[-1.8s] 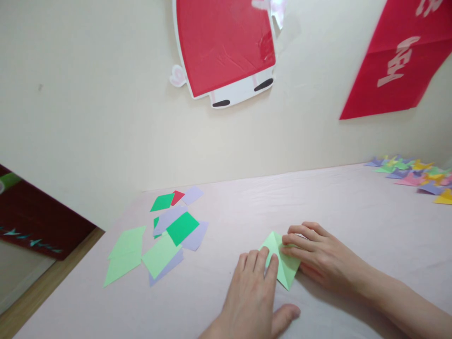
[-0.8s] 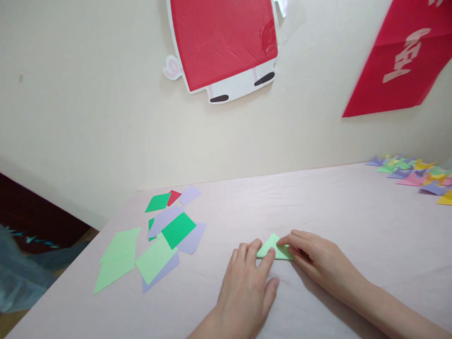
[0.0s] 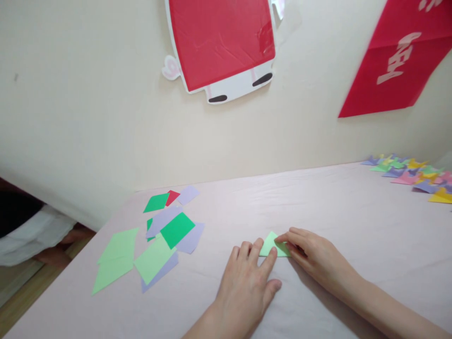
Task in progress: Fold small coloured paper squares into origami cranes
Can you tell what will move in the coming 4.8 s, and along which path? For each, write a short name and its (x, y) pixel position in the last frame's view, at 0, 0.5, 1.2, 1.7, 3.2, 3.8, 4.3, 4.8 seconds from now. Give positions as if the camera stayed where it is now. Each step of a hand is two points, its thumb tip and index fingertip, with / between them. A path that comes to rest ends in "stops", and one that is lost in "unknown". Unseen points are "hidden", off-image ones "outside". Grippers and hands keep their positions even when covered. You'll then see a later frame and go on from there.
light green origami paper: (273, 246) (273, 247) (273, 246) (276, 248) (280, 250) (284, 245) stops
left hand: (280, 282)/(278, 250) (266, 279)/(259, 250) (294, 300)/(281, 263) (289, 296)/(278, 269) (269, 275)/(284, 260) (315, 314)/(291, 257) stops
right hand: (287, 245)/(277, 247) (290, 245)/(278, 247) (279, 249)/(279, 247) (299, 255)/(280, 238) (302, 260)/(283, 253) (290, 238)/(290, 244) (289, 239)/(285, 242) (289, 239)/(284, 242)

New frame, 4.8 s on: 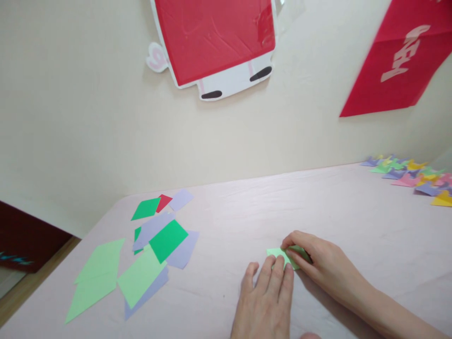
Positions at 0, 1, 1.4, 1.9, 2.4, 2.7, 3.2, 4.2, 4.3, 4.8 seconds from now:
light green origami paper: (285, 257) (289, 258) (289, 258) (289, 257) (291, 261) (289, 261) (302, 271) (283, 262) (284, 259) (279, 260)
left hand: outside/(291, 268) (309, 306)/(287, 269) (322, 323)/(287, 270) (322, 329)/(285, 272) (292, 308)/(270, 269) (285, 282)/(280, 247) (290, 268)/(294, 269) (260, 298)/(276, 266) (282, 311)/(286, 272) (310, 338)/(287, 276)
right hand: (291, 251)/(286, 254) (290, 261)/(286, 259) (291, 264)/(284, 254) (295, 264)/(283, 254) (325, 271)/(289, 244) (319, 269)/(294, 252) (311, 266)/(301, 273) (294, 260)/(302, 273) (287, 256)/(298, 266) (286, 247)/(283, 252)

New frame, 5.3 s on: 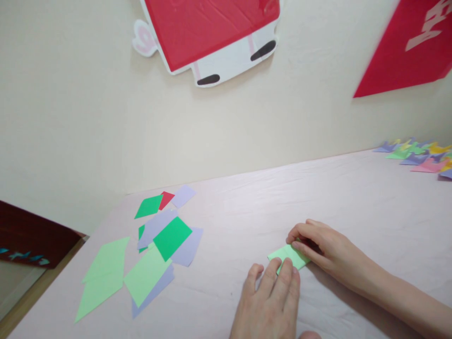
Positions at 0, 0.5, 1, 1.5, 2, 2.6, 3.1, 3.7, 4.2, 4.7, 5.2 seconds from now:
light green origami paper: (287, 256) (287, 256) (287, 255) (290, 254) (291, 255) (293, 261) (304, 250) (274, 225) (271, 233) (275, 226) (280, 246)
left hand: (323, 336)/(295, 271) (327, 334)/(296, 270) (295, 293)/(297, 270) (318, 312)/(295, 270) (323, 323)/(293, 275) (293, 311)/(282, 293) (293, 266)/(278, 223) (267, 221)/(259, 210) (276, 228)/(262, 210) (267, 226)/(258, 219) (273, 229)/(268, 223)
right hand: (295, 242)/(291, 247) (296, 241)/(290, 247) (295, 242)/(290, 248) (293, 254)/(289, 253) (313, 263)/(288, 249) (321, 253)/(297, 241) (322, 242)/(315, 231) (295, 223)/(284, 217) (288, 234)/(287, 241) (297, 230)/(297, 234) (292, 243)/(290, 249)

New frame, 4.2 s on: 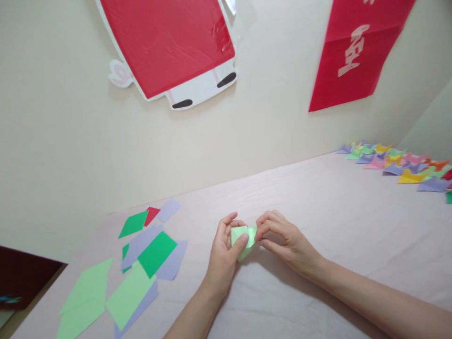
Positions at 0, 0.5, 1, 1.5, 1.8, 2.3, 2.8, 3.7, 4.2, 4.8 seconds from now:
light green origami paper: (244, 239) (247, 232) (251, 250) (255, 244) (255, 246) (256, 247) (256, 234) (259, 240) (260, 250) (253, 244)
left hand: (247, 234)/(239, 219) (240, 233)/(234, 227) (244, 235)/(242, 230) (249, 241)/(249, 240) (250, 242)/(251, 246) (250, 241)/(251, 247) (256, 242)/(260, 253) (254, 246)/(259, 250) (252, 244)/(255, 250) (261, 243)/(258, 245)
right hand: (260, 238)/(258, 244) (266, 234)/(265, 237) (262, 246)/(259, 252) (258, 243)/(260, 245) (259, 238)/(263, 242) (259, 241)/(260, 242) (265, 240)/(268, 247) (262, 241)/(258, 243) (258, 242)/(264, 247) (256, 240)/(260, 244)

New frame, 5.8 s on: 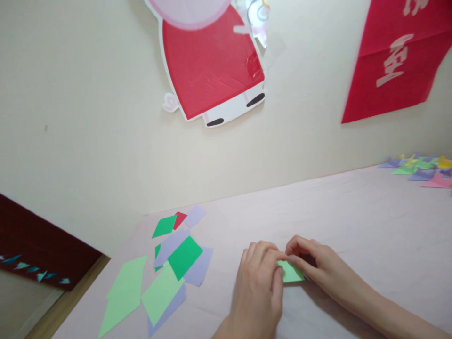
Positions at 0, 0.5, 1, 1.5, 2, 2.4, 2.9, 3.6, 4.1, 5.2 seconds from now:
light green origami paper: (290, 271) (293, 277) (292, 281) (292, 282) (291, 281) (291, 279) (291, 279) (291, 278) (292, 280) (286, 281)
left hand: (278, 271)/(289, 268) (293, 318)/(294, 287) (297, 336)/(292, 301) (295, 333)/(291, 306) outside/(297, 297) (300, 337)/(296, 295) (301, 337)/(298, 292) (301, 336)/(297, 292) (300, 336)/(296, 302) outside/(289, 301)
right hand: (287, 257)/(291, 265) (308, 282)/(301, 285) (298, 277)/(303, 287) (293, 273)/(297, 281) (292, 272)/(295, 279) (297, 275)/(294, 277) (297, 271)/(297, 277) (300, 277)/(298, 277) (306, 272)/(293, 268) (297, 292)/(287, 281)

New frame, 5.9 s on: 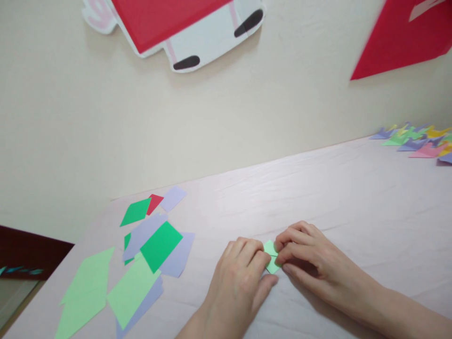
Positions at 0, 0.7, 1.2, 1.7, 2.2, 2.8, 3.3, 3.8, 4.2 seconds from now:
left hand: (273, 275)/(274, 270) (269, 265)/(273, 274) (271, 268)/(272, 275) (261, 257)/(266, 267) (263, 254)/(267, 266) (257, 253)/(266, 256) stops
right hand: (286, 260)/(281, 271) (283, 257)/(281, 268) (284, 258)/(281, 267) (286, 260)/(285, 267) (284, 255)/(286, 263) (283, 252)/(286, 261) (291, 253)/(282, 257) stops

